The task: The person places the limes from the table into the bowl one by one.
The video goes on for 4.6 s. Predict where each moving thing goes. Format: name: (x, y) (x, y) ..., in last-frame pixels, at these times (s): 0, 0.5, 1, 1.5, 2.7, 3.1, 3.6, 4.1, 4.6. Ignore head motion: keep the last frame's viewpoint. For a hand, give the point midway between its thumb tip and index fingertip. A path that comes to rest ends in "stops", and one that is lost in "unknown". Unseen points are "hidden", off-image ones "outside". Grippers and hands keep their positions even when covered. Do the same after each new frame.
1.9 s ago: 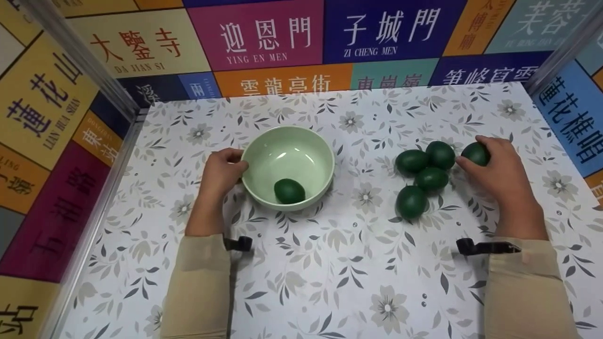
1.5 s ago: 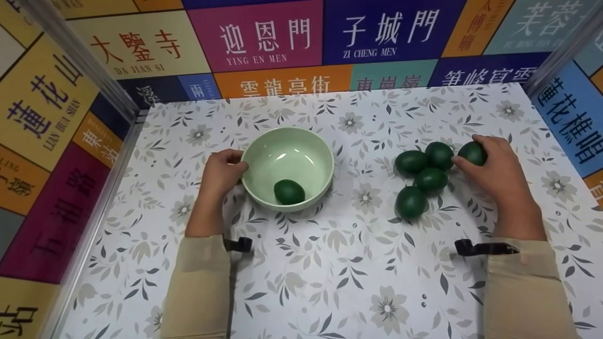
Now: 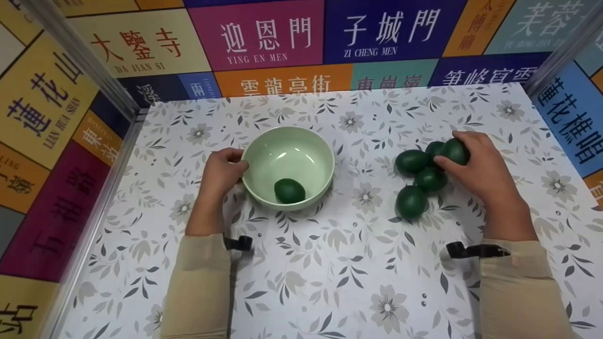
dark green lime: (454, 153) (449, 153) (443, 154) (439, 154) (415, 155) (405, 153) (391, 152) (376, 152) (368, 153)
right hand: (449, 139) (443, 140) (437, 141) (433, 142) (407, 144) (398, 143) (384, 143) (369, 144) (361, 144)

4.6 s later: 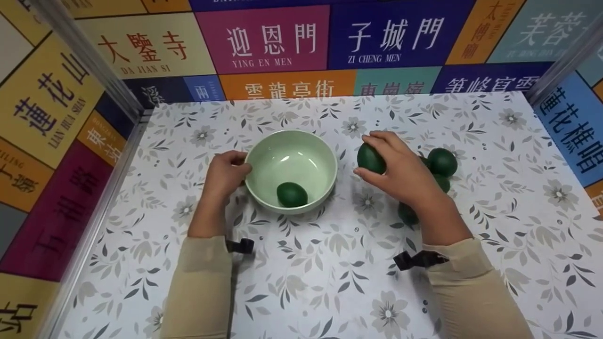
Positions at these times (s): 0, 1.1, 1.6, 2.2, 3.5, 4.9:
dark green lime: (371, 158) (344, 163) (333, 165) (318, 173) (307, 183) hidden
right hand: (364, 149) (337, 156) (326, 159) (311, 168) (301, 178) unknown

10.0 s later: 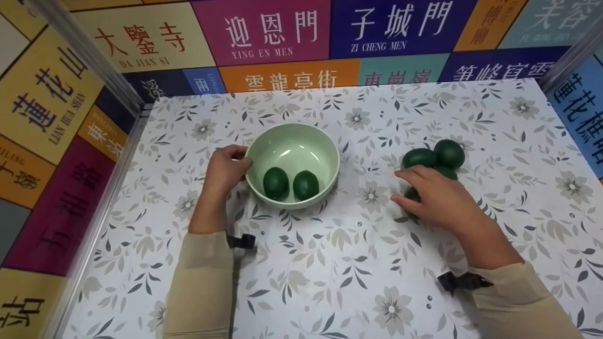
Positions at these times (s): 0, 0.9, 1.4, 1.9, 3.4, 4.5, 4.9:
dark green lime: (414, 202) (413, 203) (409, 204) (409, 204) (406, 203) (393, 194) (387, 191)
right hand: (400, 182) (407, 195) (408, 200) (407, 200) (405, 199) (392, 189) (386, 187)

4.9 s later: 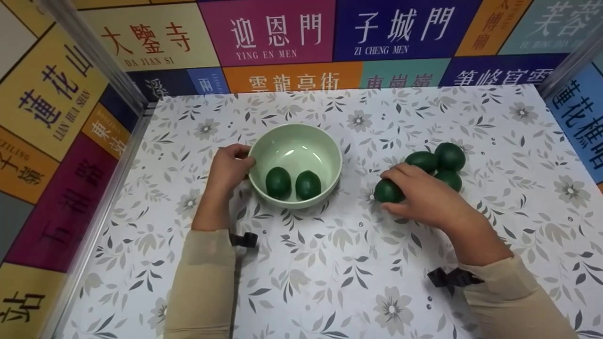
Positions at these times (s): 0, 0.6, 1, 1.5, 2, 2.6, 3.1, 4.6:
dark green lime: (389, 191) (378, 185) (374, 180) (365, 176) (356, 172) (345, 171) (342, 169) (325, 173)
right hand: (388, 188) (377, 182) (372, 176) (364, 173) (355, 169) (344, 170) (340, 168) (324, 172)

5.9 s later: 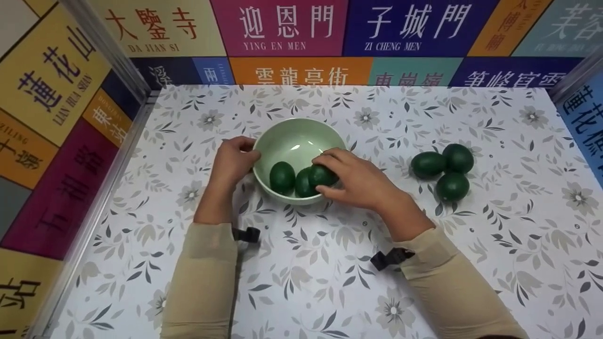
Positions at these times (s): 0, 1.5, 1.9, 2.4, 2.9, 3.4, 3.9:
dark green lime: (322, 175) (303, 185) stops
right hand: (321, 172) (307, 182) (303, 191) (305, 193) (305, 195) (313, 190) (329, 186)

